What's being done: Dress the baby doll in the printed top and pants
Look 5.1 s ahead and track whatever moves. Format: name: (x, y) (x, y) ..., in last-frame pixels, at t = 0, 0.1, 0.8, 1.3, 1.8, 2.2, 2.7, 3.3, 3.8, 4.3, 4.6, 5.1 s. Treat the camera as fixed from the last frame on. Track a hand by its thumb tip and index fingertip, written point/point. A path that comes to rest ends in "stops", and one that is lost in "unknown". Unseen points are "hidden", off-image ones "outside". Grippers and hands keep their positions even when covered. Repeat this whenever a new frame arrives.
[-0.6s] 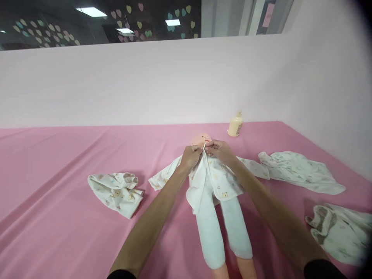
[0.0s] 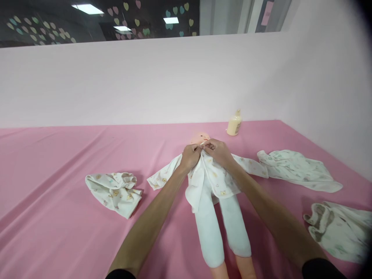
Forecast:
left hand: (203, 145)/(200, 154) (203, 145)/(201, 154) (202, 146)/(203, 152) (202, 149)/(204, 154) (202, 149)/(202, 154) (203, 149)/(203, 151) (200, 164)/(198, 163) (195, 164)/(197, 161) (192, 166)/(196, 162) (194, 165)/(197, 161) (195, 165)/(197, 162) (198, 159)/(194, 163)
right hand: (205, 147)/(203, 147) (204, 146)/(204, 146) (203, 147)/(202, 149) (205, 151)/(206, 150) (206, 152)/(207, 149) (206, 152)/(207, 148) (202, 158)/(208, 159) (204, 160)/(201, 153) (201, 162)/(205, 164) (203, 161)/(207, 164) (200, 163)/(204, 164) (204, 156)/(203, 157)

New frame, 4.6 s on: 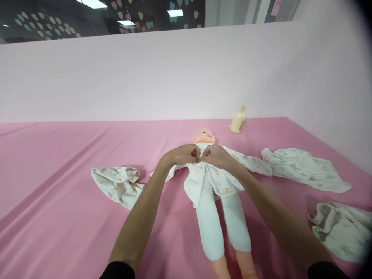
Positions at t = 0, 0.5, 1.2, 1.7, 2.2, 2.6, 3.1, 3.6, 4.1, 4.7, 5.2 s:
left hand: (196, 161)/(199, 158) (200, 155)/(196, 159) (203, 150)/(200, 158) (204, 149)/(206, 155) (201, 149)/(202, 153) (205, 151)/(207, 152) stops
right hand: (202, 159)/(206, 160) (206, 152)/(206, 153) (209, 151)/(209, 150) (207, 153)/(207, 147) (207, 151)/(208, 147) (209, 150)/(210, 145) (213, 147)/(213, 143) (216, 145)/(216, 141) (216, 146)/(215, 143) (214, 149)/(213, 143) (215, 150)/(213, 143)

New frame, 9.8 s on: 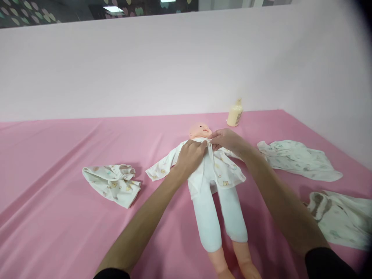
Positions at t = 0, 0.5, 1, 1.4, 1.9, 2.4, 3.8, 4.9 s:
right hand: (211, 144)/(211, 144) (211, 144)/(210, 139) (214, 144)/(211, 141) (213, 145)/(209, 140) (207, 141)/(208, 138) (200, 138)/(205, 140) (202, 144)/(201, 144) (204, 146)/(203, 146)

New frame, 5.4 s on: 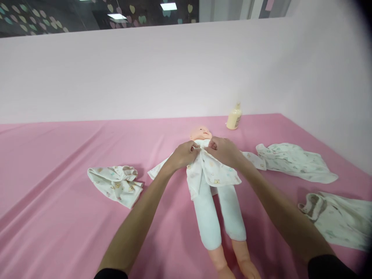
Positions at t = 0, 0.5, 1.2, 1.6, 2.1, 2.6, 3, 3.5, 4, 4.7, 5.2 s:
left hand: (201, 151)/(200, 152) (199, 168)/(194, 166) (211, 167)/(205, 164) (210, 162)/(207, 159) (209, 164)/(209, 158) (206, 164)/(209, 166) (206, 164)/(209, 164) (205, 163)/(208, 161) (206, 163)/(208, 163) (205, 163)/(209, 160) (209, 164)/(209, 163)
right hand: (207, 149)/(211, 151) (211, 168)/(210, 166) (215, 165)/(217, 166) (210, 163)/(211, 164) (209, 160)/(212, 163) (211, 160)/(211, 161) (212, 162)/(211, 161) (214, 159)/(215, 159) (214, 159)/(213, 160) (213, 160)/(211, 160) (215, 158)/(214, 156)

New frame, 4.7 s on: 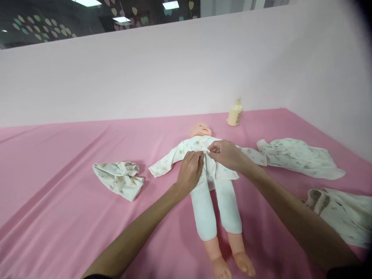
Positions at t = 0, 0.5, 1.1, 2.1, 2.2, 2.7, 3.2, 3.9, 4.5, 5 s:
left hand: (202, 158)/(206, 155) (206, 159)/(206, 159) (201, 159)/(204, 161) (205, 162)/(209, 159) (205, 162)/(209, 160) (203, 162)/(208, 159) (206, 162)/(207, 163) (206, 163)/(208, 164) (204, 159)/(205, 164) (204, 154)/(201, 164)

